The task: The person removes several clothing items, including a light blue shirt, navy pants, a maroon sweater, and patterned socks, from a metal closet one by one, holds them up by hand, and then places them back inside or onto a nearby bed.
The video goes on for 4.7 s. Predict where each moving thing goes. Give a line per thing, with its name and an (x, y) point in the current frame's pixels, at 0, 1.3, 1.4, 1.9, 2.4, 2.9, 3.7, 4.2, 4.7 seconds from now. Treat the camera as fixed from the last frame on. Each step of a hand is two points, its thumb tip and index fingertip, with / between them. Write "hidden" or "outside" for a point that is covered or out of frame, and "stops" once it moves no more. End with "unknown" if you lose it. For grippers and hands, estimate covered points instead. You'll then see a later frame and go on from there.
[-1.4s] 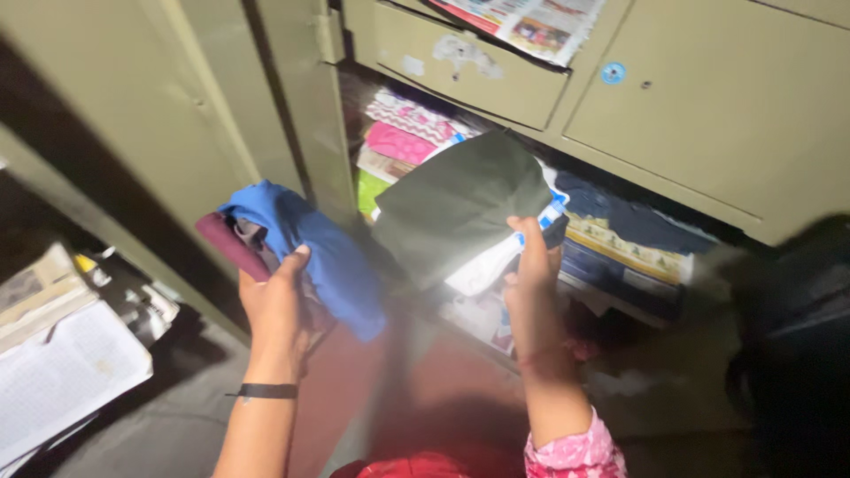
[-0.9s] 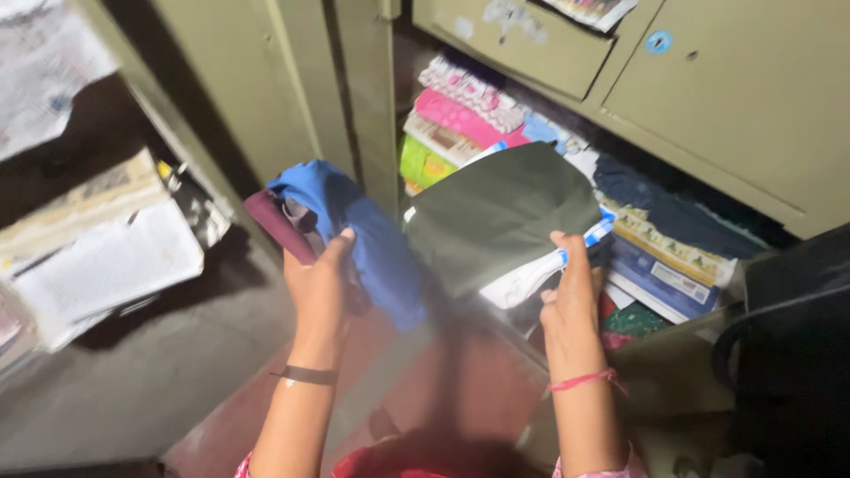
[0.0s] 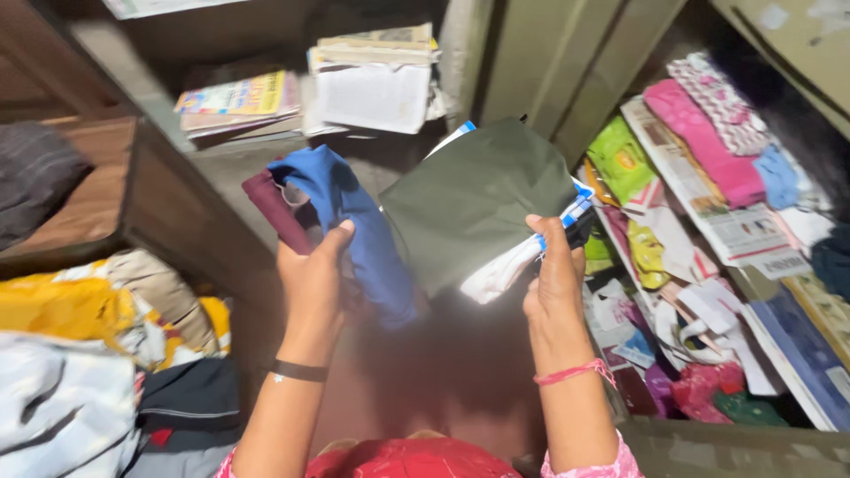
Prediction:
blue and maroon clothes bundle: (332, 223) outside outside outside hidden hidden hidden hidden hidden
olive green and white folded clothes bundle: (481, 206) outside outside outside outside hidden hidden hidden hidden
left hand: (346, 227)/(313, 197) outside outside outside outside (256, 216)/(259, 200) (613, 123)/(625, 110) outside outside
right hand: (537, 221)/(550, 228) outside outside outside (46, 257)/(59, 245) (433, 209)/(425, 198) (759, 186)/(739, 175) outside outside

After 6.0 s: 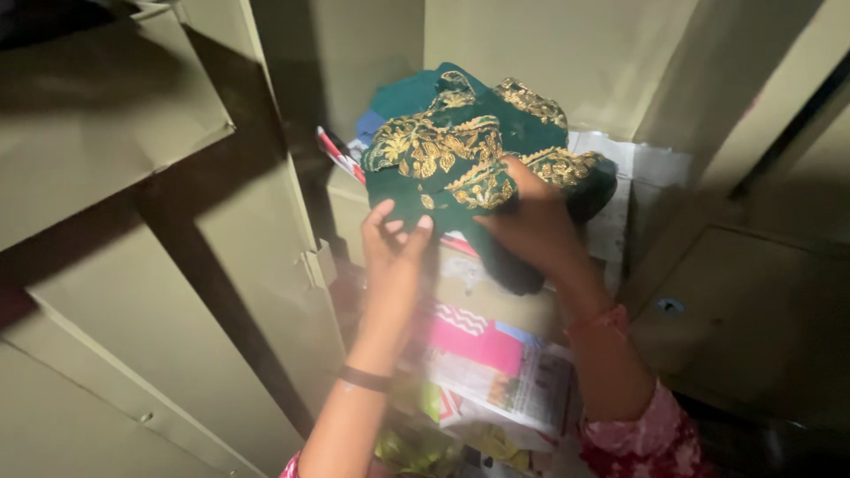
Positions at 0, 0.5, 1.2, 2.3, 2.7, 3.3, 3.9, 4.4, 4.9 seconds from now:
dark green garment with gold embroidery: (481, 166) (477, 197) (453, 247) (382, 277) (396, 285) (383, 291) (388, 344) (367, 410) outside
plain teal cloth: (405, 96) (405, 96) (405, 96) (405, 96) (405, 96) (478, 101) (386, 207) (313, 341) outside
left hand: (425, 225)/(391, 202) (379, 213)/(353, 210) (372, 219)/(408, 231) (317, 267)/(316, 250) (345, 266)/(334, 246) (337, 267)/(322, 244) (331, 282)/(332, 260) (308, 316)/(307, 296) (284, 428)/(239, 369)
right hand: (472, 210)/(479, 167) (504, 175)/(539, 127) (434, 256)/(427, 224) (423, 200)/(417, 184) (472, 167)/(487, 143) (522, 130)/(527, 124) (439, 118)/(416, 122) (320, 275)/(297, 277) (323, 324)/(295, 339)

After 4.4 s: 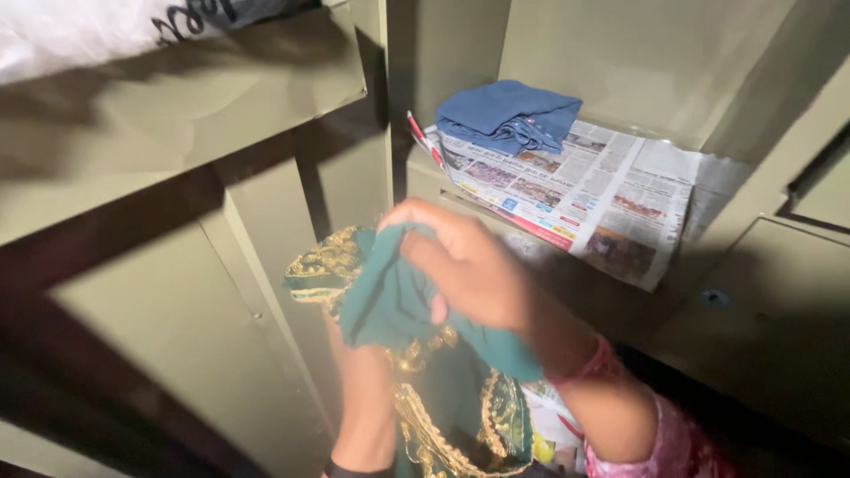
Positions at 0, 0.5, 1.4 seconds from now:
dark green garment with gold embroidery: (432, 378) (423, 464) hidden
plain teal cloth: (412, 303) outside outside
left hand: (375, 286)/(369, 269) (358, 389)/(314, 332) unknown
right hand: (400, 245)/(376, 246) (414, 288)/(386, 302) unknown

